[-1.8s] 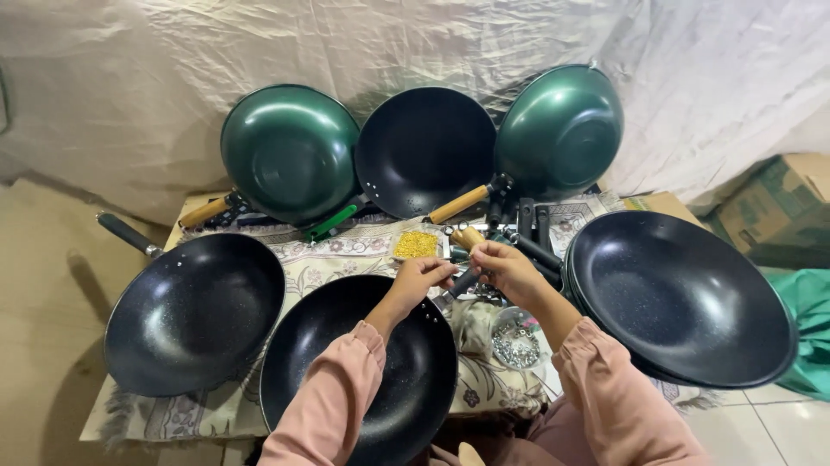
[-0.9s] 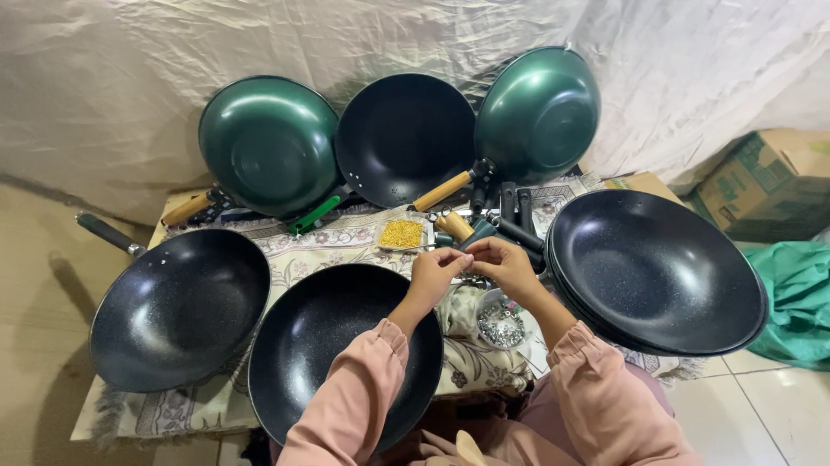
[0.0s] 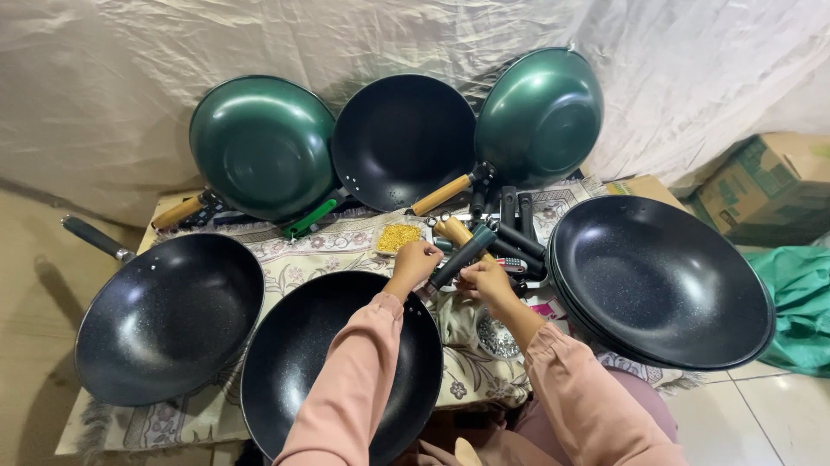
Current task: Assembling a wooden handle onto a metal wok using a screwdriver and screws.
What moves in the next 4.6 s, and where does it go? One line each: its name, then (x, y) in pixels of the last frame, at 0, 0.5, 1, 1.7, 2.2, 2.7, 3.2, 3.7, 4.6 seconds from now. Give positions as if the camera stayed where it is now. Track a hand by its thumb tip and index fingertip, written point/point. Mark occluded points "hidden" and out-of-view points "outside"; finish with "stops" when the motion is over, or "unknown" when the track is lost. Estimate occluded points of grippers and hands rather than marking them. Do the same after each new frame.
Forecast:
pink and white paper tag: hidden hidden hidden hidden (435, 251) (459, 277) (456, 280) (453, 273) (451, 281)
left hand: (440, 257)/(439, 256) (440, 259)/(440, 261) (441, 259)/(436, 258) (438, 260)/(437, 254) (423, 251)/(430, 241) (447, 285)/(449, 270) (448, 289)/(447, 280) (443, 279)/(442, 275) (450, 277)/(447, 270)

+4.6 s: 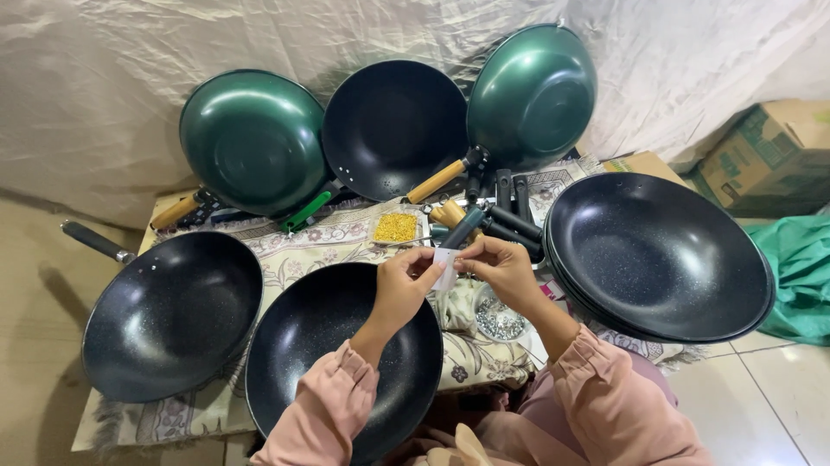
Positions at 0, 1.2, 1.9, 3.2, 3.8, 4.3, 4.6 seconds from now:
pink and white paper tag: (445, 268) (449, 260) (457, 252) (450, 269) stops
left hand: (443, 263)/(440, 257) (444, 253)/(445, 246) (448, 260)/(442, 239) (444, 276)/(442, 255) stops
right hand: (452, 266)/(459, 256) (461, 255)/(462, 249) (450, 267)/(452, 272) (457, 272)/(457, 264) (451, 272)/(452, 270) stops

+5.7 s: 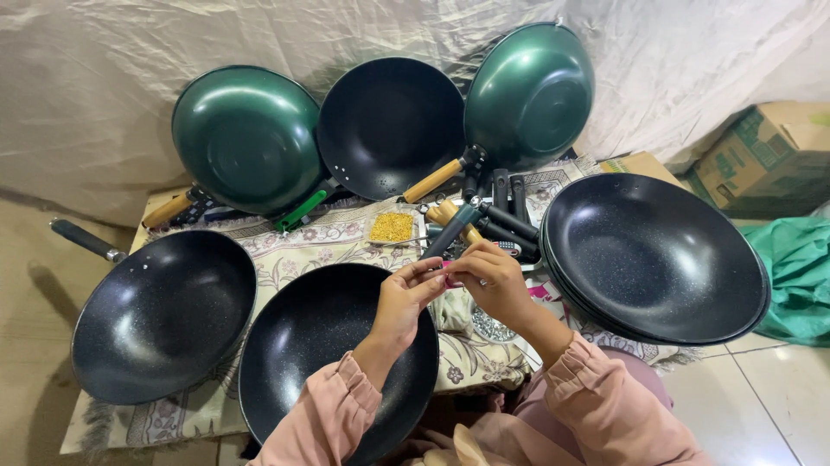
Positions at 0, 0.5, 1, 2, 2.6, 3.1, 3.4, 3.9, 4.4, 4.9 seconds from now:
pink and white paper tag: (447, 271) (448, 276) (442, 275) (431, 274) (427, 269) (446, 281) (459, 260) (481, 244) (490, 244) (495, 249)
thin white tag string: hidden hidden (444, 269) (441, 272) (449, 265) (448, 269) (458, 252) (480, 230) (492, 223) (496, 220)
left hand: (444, 277)/(439, 259) (448, 276)/(442, 262) (447, 274)/(440, 263) (425, 271)/(406, 257) (418, 268)/(397, 254) (441, 271)/(423, 255) (456, 256)/(435, 243) (474, 232)/(462, 224) (479, 240)/(473, 214) (486, 251)/(482, 224)
right hand: (452, 267)/(446, 269) (450, 268)/(447, 268) (448, 272)/(448, 268) (456, 276)/(455, 270) (467, 268)/(469, 263) (456, 274)/(459, 267) (457, 265)/(461, 260) (488, 231)/(492, 227) (492, 225)/(497, 222) (501, 224)/(505, 222)

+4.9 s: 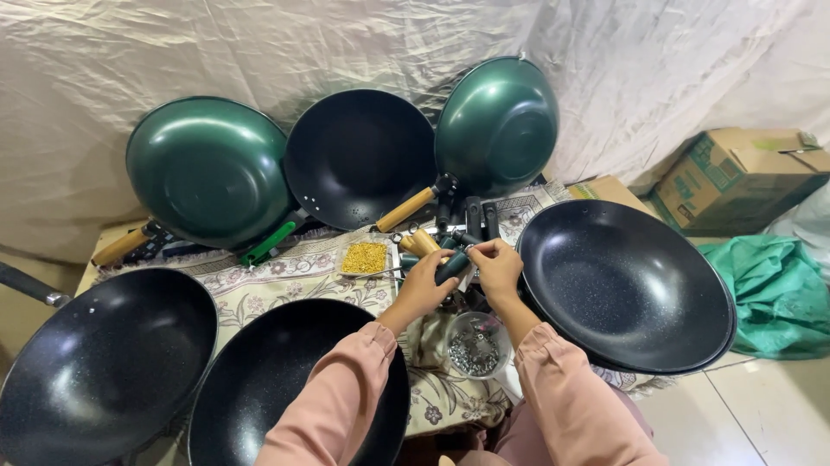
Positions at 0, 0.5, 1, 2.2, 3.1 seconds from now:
left hand: (457, 280)/(453, 253) (463, 242)/(463, 247) stops

